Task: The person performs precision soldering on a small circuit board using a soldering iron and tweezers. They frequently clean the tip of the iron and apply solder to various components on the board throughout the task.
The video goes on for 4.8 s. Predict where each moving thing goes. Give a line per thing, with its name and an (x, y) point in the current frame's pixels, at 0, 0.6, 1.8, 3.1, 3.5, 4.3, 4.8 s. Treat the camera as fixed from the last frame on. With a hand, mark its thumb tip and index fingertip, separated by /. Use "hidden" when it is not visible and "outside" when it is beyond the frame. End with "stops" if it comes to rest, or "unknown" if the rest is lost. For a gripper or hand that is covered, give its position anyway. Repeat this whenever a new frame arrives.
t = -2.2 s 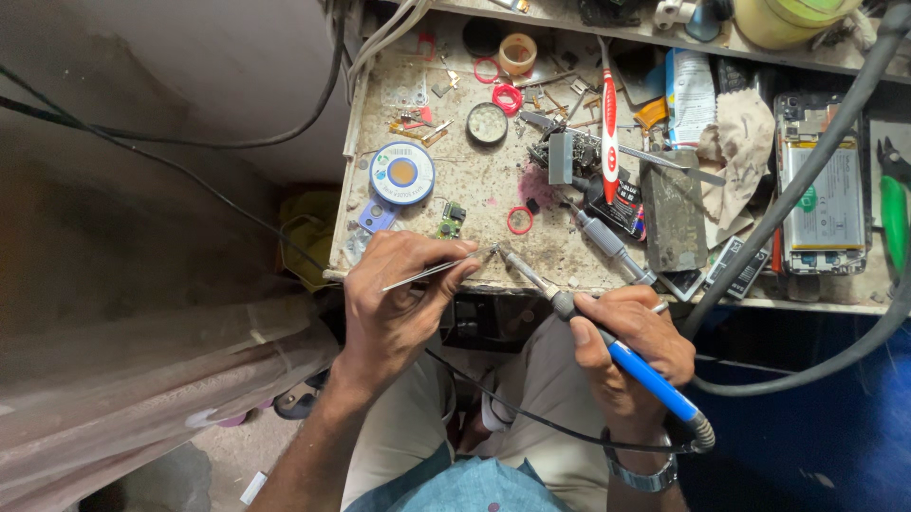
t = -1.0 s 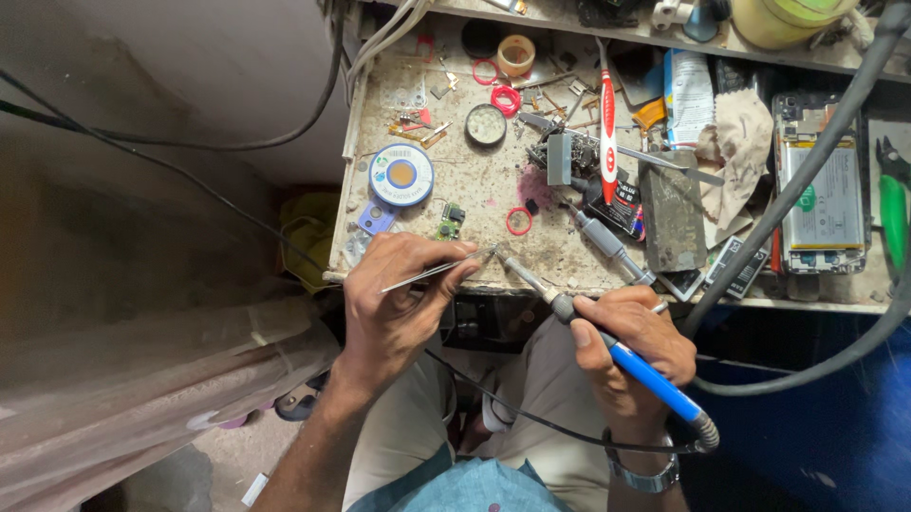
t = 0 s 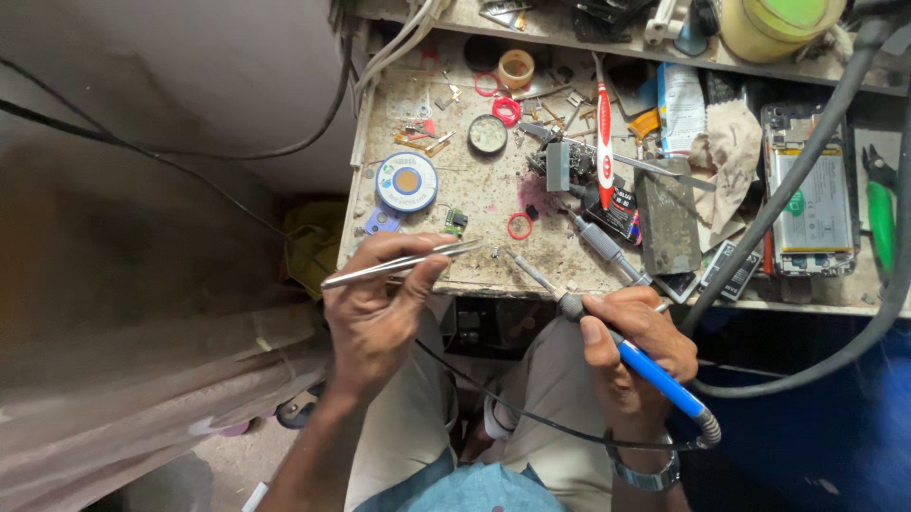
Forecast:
blue-handled soldering iron: (598, 329) (599, 327) (610, 327) (766, 419) (756, 417) (795, 444) (908, 300)
steel tweezers: (401, 263) (424, 275) (399, 251) (574, 263) stops
left hand: (443, 262)/(435, 243) (461, 275)/(455, 257) (439, 254)/(434, 233) (467, 245)/(448, 204) (510, 239)/(507, 197) (692, 264)/(734, 193) (715, 161)/(708, 152)
right hand: (585, 320)/(592, 298) (584, 317)/(592, 295) (599, 319)/(604, 295) (726, 433)/(755, 408) (717, 422)/(740, 405) (747, 437)/(777, 419) (783, 287)/outside

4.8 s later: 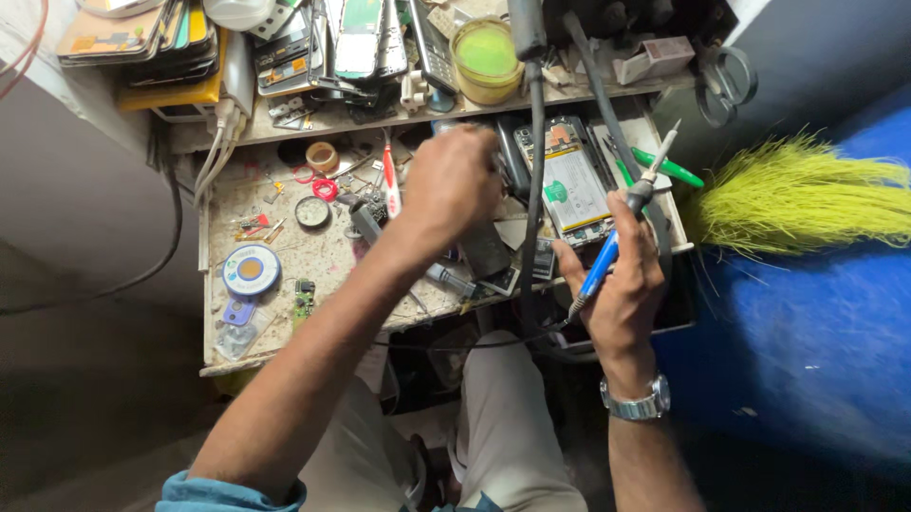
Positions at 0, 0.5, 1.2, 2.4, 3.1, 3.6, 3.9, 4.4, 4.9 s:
blue-handled soldering iron: (626, 219) (620, 227) (663, 283) (642, 287) (649, 292) (654, 294) (656, 294) (646, 291) (637, 293)
stained beige rag: hidden hidden hidden hidden (423, 136) (373, 102) (398, 170) stops
white and blue glue tube: (452, 149) (452, 149) (452, 149) (438, 164) stops
red and white toothbrush: (390, 178) (390, 178) (390, 178) (390, 178) (390, 178) (390, 178) (390, 178) (390, 178) (384, 195)
left hand: (488, 165)/(483, 160) (448, 132)/(457, 139) (444, 155)/(476, 158) (426, 179)/(413, 162) (412, 147)/(420, 144) (392, 88)/(387, 72) (370, 108)/(365, 125) (350, 180)/(353, 164) (372, 170)/(357, 158)
right hand: (559, 241)/(617, 195) (566, 242)/(611, 204) (600, 291)/(648, 262) (586, 298)/(628, 270) (602, 300)/(635, 278) (605, 303)/(639, 281) (606, 302)/(641, 282) (596, 302)/(629, 276) (586, 303)/(620, 277)

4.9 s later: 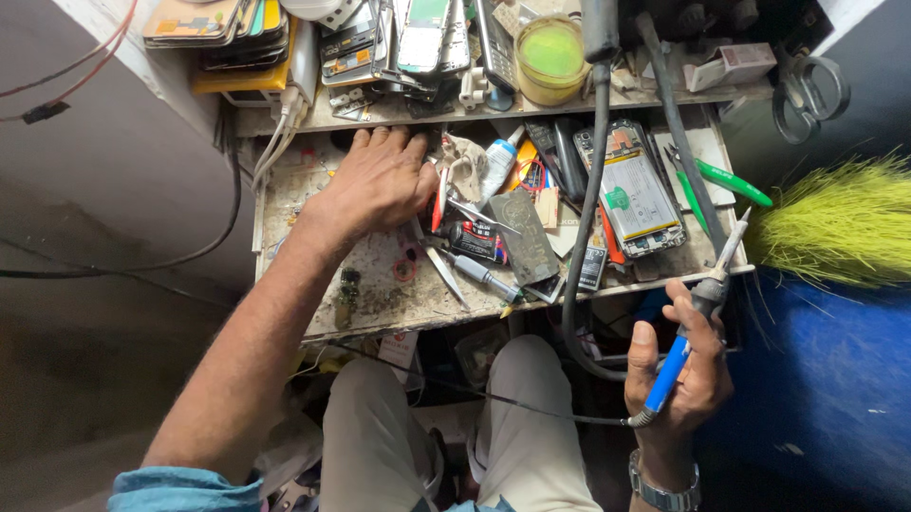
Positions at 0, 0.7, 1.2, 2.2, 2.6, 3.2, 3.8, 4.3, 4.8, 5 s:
blue-handled soldering iron: (696, 317) (687, 322) (511, 337) (453, 351) (446, 353) (465, 343) (410, 355) (376, 339) (320, 319) (324, 319)
large dark-handled scissors: (807, 91) (807, 91) (807, 91) (807, 91) (807, 91) (807, 91) (807, 91) (854, 87) (784, 286) (600, 412)
small spool of copper desoldering wick: hidden hidden (384, 325) (350, 389) (365, 398) (361, 384) (380, 417) (354, 409) (317, 393) (322, 393)
left hand: (429, 166)/(414, 152) (412, 199)/(408, 175) (373, 337)/(369, 293) (385, 379)/(384, 360) (399, 386)/(391, 357) (383, 373)/(392, 375) (415, 422)/(420, 415) (393, 411)/(396, 402) (355, 378)/(356, 378) (363, 378)/(363, 377)
right hand: (639, 322)/(680, 299) (635, 329)/(672, 304) (470, 360)/(491, 327) (418, 384)/(433, 351) (416, 380)/(431, 357) (443, 360)/(451, 344) (420, 384)/(389, 345) (858, 94)/(880, 91) (887, 353)/(832, 324) (612, 497)/(555, 405)

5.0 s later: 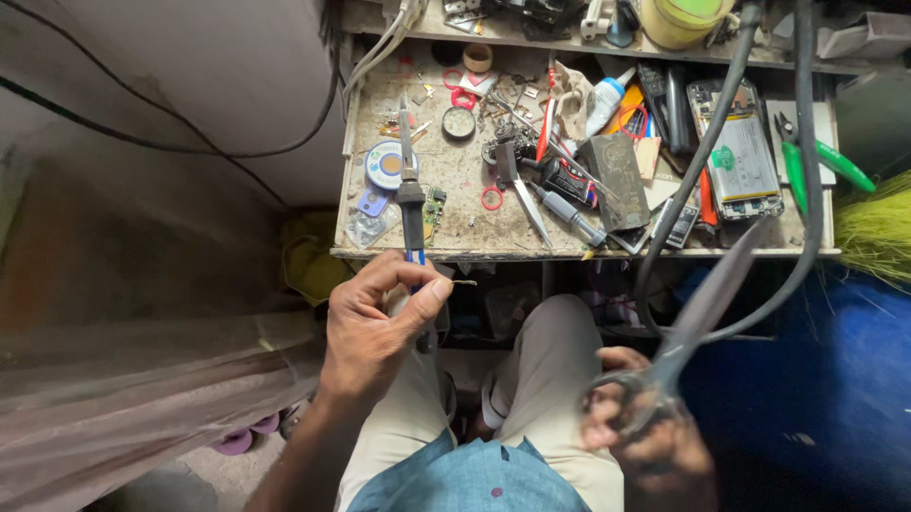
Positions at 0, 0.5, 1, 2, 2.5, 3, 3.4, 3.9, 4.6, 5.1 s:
blue-handled soldering iron: (413, 225) (408, 231) (419, 239) (393, 270) (411, 276) (458, 297) (535, 299) (527, 310) (532, 293) (541, 268)
large dark-handled scissors: (660, 373) (495, 391) (486, 386) outside outside hidden hidden hidden hidden hidden
small spool of copper desoldering wick: (400, 299) (401, 305) (408, 312) (377, 346) (387, 352) (426, 363) (468, 379) (431, 350) hidden hidden
left hand: (444, 291)/(441, 291) (445, 292)/(444, 295) (454, 301)/(451, 301) (420, 341)/(421, 331) (436, 352)/(436, 338) (474, 367)/(467, 359) (510, 388)/(508, 374) (475, 341)/(474, 327) (468, 338)/(485, 312) (436, 279)/(447, 256)
right hand: (662, 453)/(608, 361) (477, 436)/(488, 347) (465, 416)/(478, 347) outside outside unknown

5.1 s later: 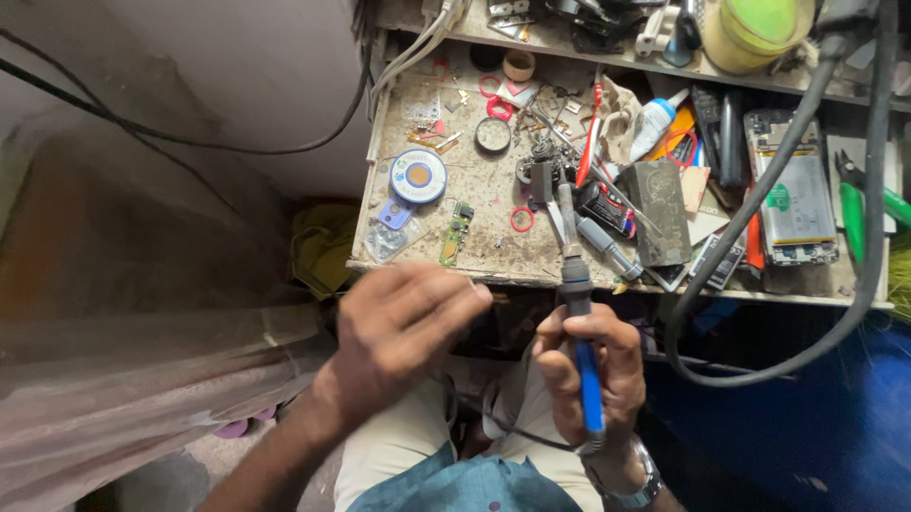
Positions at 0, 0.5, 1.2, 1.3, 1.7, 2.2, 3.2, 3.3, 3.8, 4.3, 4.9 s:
blue-handled soldering iron: (579, 310) (544, 311) (524, 317) (522, 317) (521, 315) (514, 317) (516, 318) (516, 316) (532, 317) (534, 317) (522, 316)
left hand: (467, 315)/(483, 294) (450, 244)/(449, 229) (445, 241)/(442, 228) (445, 242)/(442, 229) (443, 241)/(442, 229) (444, 240)/(439, 231) (438, 246)/(439, 225) (438, 246)/(438, 226) (437, 239)/(433, 226) stops
right hand: (552, 358)/(576, 314) (526, 320)/(547, 286) (512, 316)/(521, 295) (511, 316)/(520, 294) (509, 315)/(519, 293) (503, 317)/(508, 296) (505, 317)/(510, 298) (505, 317)/(510, 298) (516, 316)/(526, 292) (519, 316)/(529, 293) (516, 314)/(519, 297)

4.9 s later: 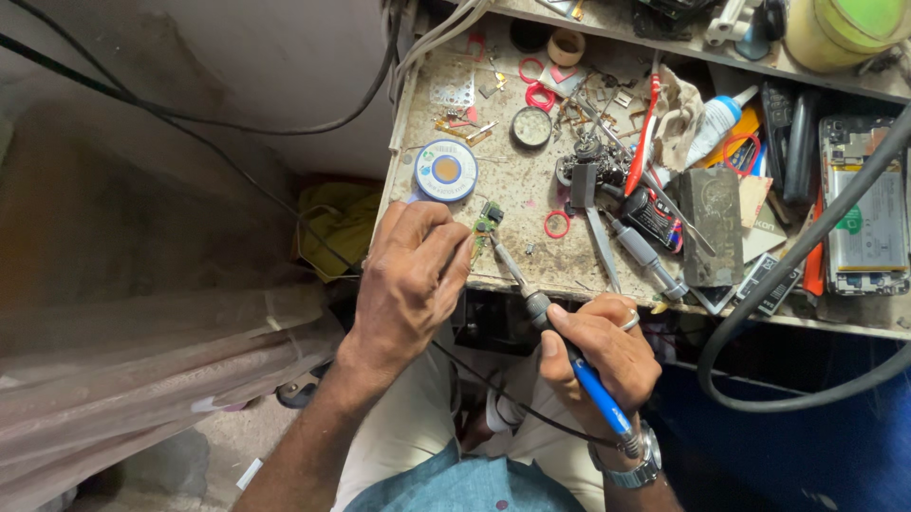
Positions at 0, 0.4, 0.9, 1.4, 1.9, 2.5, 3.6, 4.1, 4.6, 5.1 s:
blue-handled soldering iron: (557, 334) (556, 334) (559, 335) (559, 335) (578, 333) (567, 337) (560, 339) (561, 339) (580, 338) (567, 336)
right hand: (548, 330)/(554, 313) (552, 327)/(554, 311) (553, 329)/(556, 311) (554, 326)/(557, 311) (569, 328)/(578, 305) (559, 333)/(566, 312) (552, 336)/(558, 316) (551, 335)/(558, 316) (569, 337)/(577, 313) (555, 334)/(563, 313)

